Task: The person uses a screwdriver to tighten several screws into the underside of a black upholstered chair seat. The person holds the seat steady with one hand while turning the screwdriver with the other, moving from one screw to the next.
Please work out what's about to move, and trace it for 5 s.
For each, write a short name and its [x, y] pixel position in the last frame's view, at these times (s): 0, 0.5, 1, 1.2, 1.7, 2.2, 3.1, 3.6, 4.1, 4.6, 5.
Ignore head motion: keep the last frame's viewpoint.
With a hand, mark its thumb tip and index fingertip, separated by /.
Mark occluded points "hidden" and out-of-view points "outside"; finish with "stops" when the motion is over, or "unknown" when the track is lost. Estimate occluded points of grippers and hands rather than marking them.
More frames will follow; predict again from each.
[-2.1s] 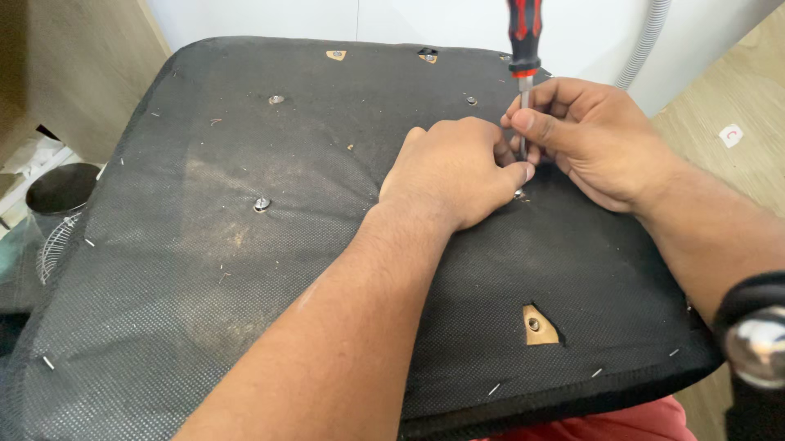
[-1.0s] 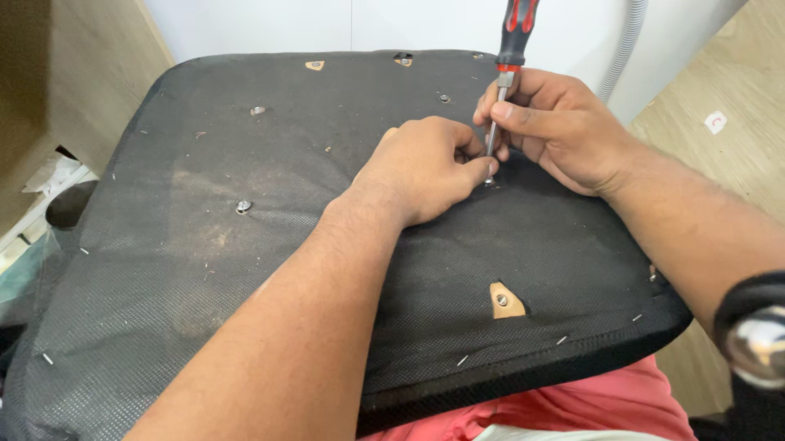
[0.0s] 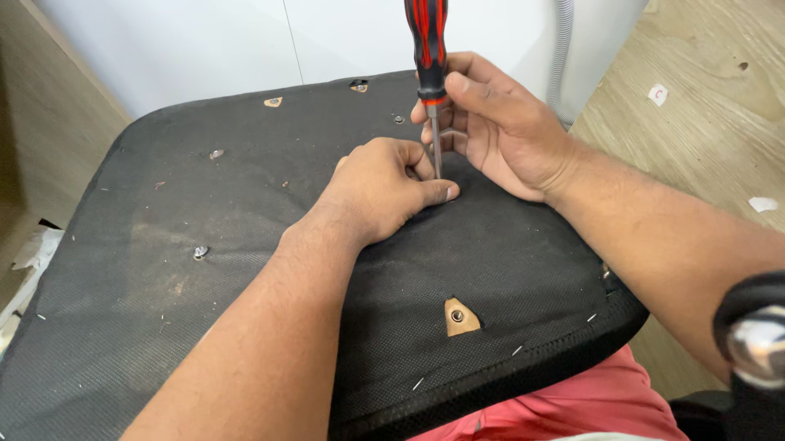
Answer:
red and black screwdriver: [432, 93] [443, 93] [457, 79] [458, 80] [447, 89] [456, 90] [455, 90] [470, 93] [458, 99] [468, 92] [477, 89]
black upholstered chair seat: [282, 251] [285, 250] [290, 248] [287, 248] [285, 248] [286, 250] [288, 249] [290, 244] [294, 243] stops
left hand: [453, 195]/[420, 205] [461, 189]/[432, 198] [462, 194]/[429, 197] [465, 192]/[442, 174] [469, 188]/[457, 183] [466, 191]/[446, 190] [448, 184]/[439, 187] [404, 162]/[409, 163] [406, 165]/[414, 167] [411, 163]/[416, 172] [412, 166]/[417, 176]
right hand: [456, 82]/[425, 80] [466, 74]/[413, 109] [455, 86]/[426, 128] [454, 89]/[423, 121] [449, 104]/[429, 131] [446, 112]/[428, 138] [451, 130]/[428, 125] [458, 145]/[438, 127] [455, 150]/[436, 132] [453, 156]/[449, 131] [457, 151]/[449, 141]

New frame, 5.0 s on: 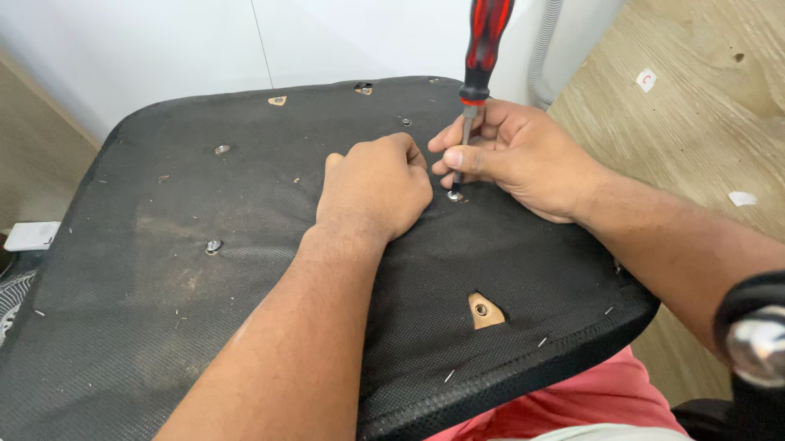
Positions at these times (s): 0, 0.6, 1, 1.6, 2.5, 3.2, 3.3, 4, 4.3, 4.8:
left hand: [410, 167]/[414, 177] [411, 171]/[417, 175] [414, 166]/[418, 173] [413, 170]/[417, 177] [416, 171]/[418, 177] [441, 181]/[431, 192] [447, 188]/[434, 192] [461, 199]/[441, 193] [461, 196]/[438, 192] [469, 198]/[444, 189]
right hand: [454, 153]/[446, 143] [461, 151]/[444, 135] [464, 150]/[444, 142] [455, 155]/[453, 143] [451, 156]/[449, 143] [443, 166]/[454, 149] [445, 166]/[455, 149] [480, 102]/[455, 91] [467, 142]/[448, 126] [464, 151]/[440, 146]

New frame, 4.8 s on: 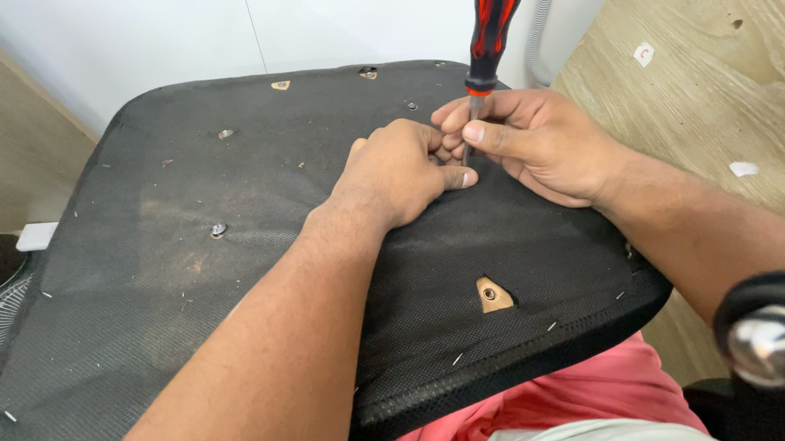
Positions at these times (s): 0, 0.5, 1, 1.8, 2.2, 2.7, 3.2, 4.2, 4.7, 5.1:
red and black screwdriver: [481, 83] [489, 76] [490, 73] [487, 74] [498, 80] [541, 68] [618, 55] [635, 45] [631, 50] [625, 55]
black upholstered chair seat: [303, 229] [301, 228] [301, 225] [304, 221] [302, 230] [303, 221] [293, 222] [314, 206] [316, 211] [316, 212]
silver screw: hidden hidden hidden [463, 177] [462, 183] hidden hidden [451, 159] stops
left hand: [477, 180]/[451, 172] [474, 178]/[435, 143] [469, 181]/[435, 144] [434, 164]/[429, 147] [434, 176]/[433, 157] [466, 174]/[447, 168] [552, 140]/[539, 152] [644, 220]/[623, 194] [628, 211]/[613, 194] [638, 217]/[615, 195]
right hand: [473, 130]/[448, 126] [468, 123]/[444, 110] [459, 133]/[449, 125] [476, 128]/[449, 123] [460, 141]/[466, 132] [515, 103]/[508, 105] [609, 83]/[580, 74] [625, 59]/[596, 61] [640, 59]/[597, 88] [634, 63]/[601, 102]

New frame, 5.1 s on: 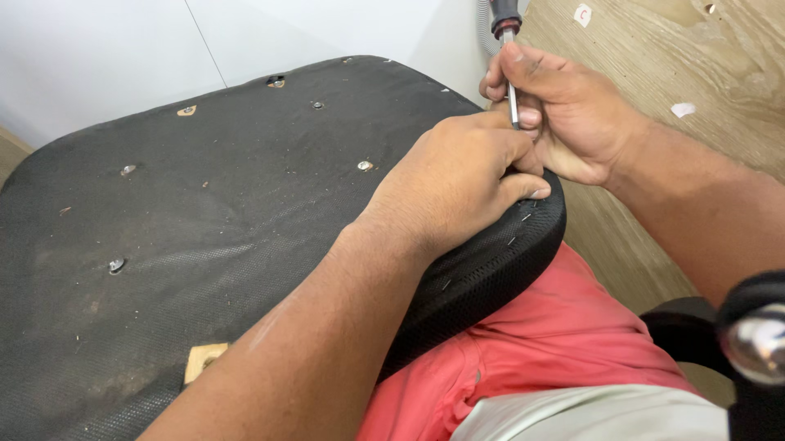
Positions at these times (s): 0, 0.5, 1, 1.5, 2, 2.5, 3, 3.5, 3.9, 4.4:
red and black screwdriver: [507, 37] [558, 40] [557, 46] [545, 45] [535, 45] [530, 29] [454, 39] [439, 53] [449, 45] [456, 42]
black upholstered chair seat: [226, 233] [227, 228] [229, 227] [225, 225] [227, 226] [230, 224] [243, 223] stops
left hand: [544, 191]/[522, 172] [539, 197]/[522, 145] [533, 197]/[505, 136] [536, 195]/[504, 142] [543, 188]/[506, 148] [534, 193]/[493, 190] [557, 186]/[547, 177] [552, 190]/[535, 174] [550, 194]/[546, 173] [552, 193]/[545, 177]
right hand: [516, 43]/[497, 85] [567, 61]/[544, 93] [557, 75]/[534, 100] [539, 83]/[524, 102] [541, 89]/[508, 104] [526, 52]/[525, 66] [437, 64]/[432, 72] [449, 71]/[437, 100] [457, 65]/[441, 90] [461, 63]/[444, 82]

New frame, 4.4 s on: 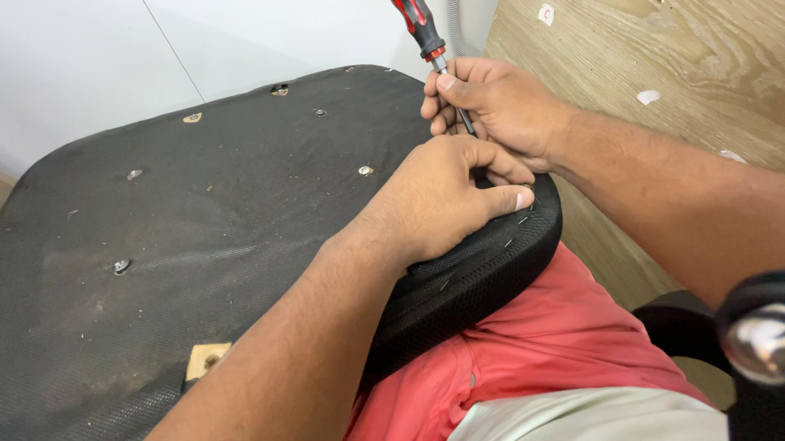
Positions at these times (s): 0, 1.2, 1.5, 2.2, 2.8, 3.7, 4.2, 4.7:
red and black screwdriver: [435, 56] [451, 50] [449, 54] [452, 56] [453, 58] [448, 63] [454, 55] [458, 51]
left hand: [530, 199]/[525, 183] [509, 194]/[543, 173] [521, 196]/[533, 184] [483, 187]/[509, 146] [497, 204]/[530, 153] [515, 211]/[557, 158] [503, 203]/[526, 171] [474, 203]/[538, 162]
right hand: [441, 76]/[426, 94] [456, 64]/[438, 77] [460, 64]/[448, 83] [465, 64]/[451, 82] [464, 67]/[450, 87] [456, 72]/[446, 92] [464, 62]/[450, 83] [463, 59]/[454, 79]

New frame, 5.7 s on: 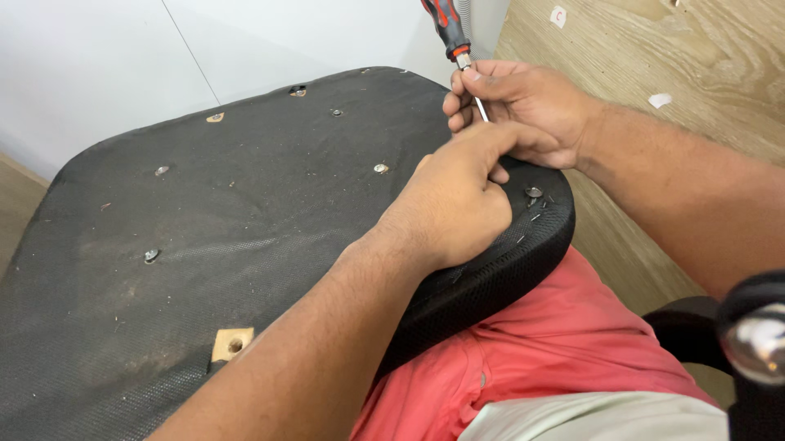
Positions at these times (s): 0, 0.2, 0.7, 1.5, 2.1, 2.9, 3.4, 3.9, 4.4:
left hand: [483, 195]/[535, 156] [505, 185]/[571, 170] [490, 182]/[537, 153] [504, 185]/[556, 166] [498, 188]/[541, 167] [510, 194]/[551, 163] [497, 186]/[528, 164] [517, 192]/[552, 163] [503, 194]/[525, 165]

